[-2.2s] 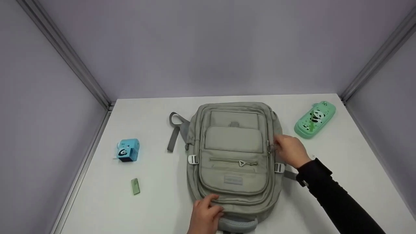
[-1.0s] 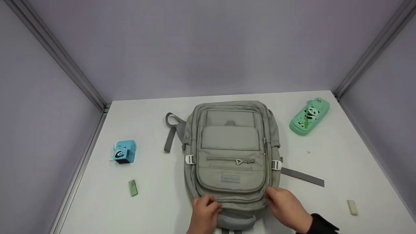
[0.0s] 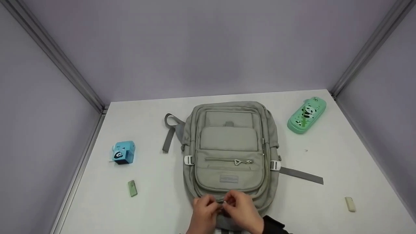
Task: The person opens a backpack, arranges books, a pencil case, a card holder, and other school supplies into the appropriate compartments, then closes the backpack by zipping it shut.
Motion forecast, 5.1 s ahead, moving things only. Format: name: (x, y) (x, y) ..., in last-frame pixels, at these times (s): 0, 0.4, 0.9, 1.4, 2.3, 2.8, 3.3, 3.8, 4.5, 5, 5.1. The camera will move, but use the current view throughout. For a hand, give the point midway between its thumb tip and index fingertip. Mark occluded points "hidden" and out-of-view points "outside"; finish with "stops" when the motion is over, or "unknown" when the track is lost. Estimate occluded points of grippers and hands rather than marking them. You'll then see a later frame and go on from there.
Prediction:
left hand: (222, 206) (223, 206) (227, 198) (234, 203) (231, 203) (213, 196) (192, 190) (188, 174) (182, 154) (183, 133) (183, 132)
right hand: (223, 201) (221, 200) (247, 197) (245, 200) (241, 197) (240, 197) (241, 198) (243, 199) stops

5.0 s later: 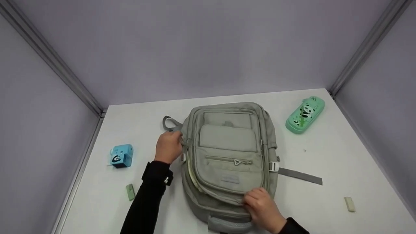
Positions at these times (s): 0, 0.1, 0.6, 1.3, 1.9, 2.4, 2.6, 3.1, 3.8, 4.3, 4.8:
blue panda pencil sharpener: (122, 156) (122, 156) (122, 156) (122, 156) (122, 156) (122, 156) (121, 155) (121, 154) (118, 135) (174, 175) (229, 185)
left hand: (181, 136) (181, 134) (183, 132) (170, 168) (133, 165) (114, 149) (120, 156) (123, 160) (117, 137) (171, 175) (224, 182)
right hand: (243, 202) (243, 202) (243, 203) (242, 201) (244, 194) (243, 192) (244, 192) (244, 192) (245, 181) (251, 157) (254, 141)

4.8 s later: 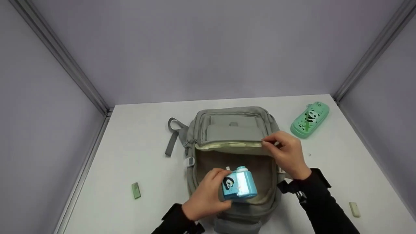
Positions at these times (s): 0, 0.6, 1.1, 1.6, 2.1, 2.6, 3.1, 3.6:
blue panda pencil sharpener: (239, 185) (243, 163) (231, 153) (227, 156) (227, 156) hidden hidden hidden
left hand: (231, 183) (240, 157) (227, 157) (229, 172) (222, 142) (219, 158) (218, 164) unknown
right hand: (262, 142) (263, 134) (263, 131) (262, 135) (261, 144) (260, 157) (270, 171) unknown

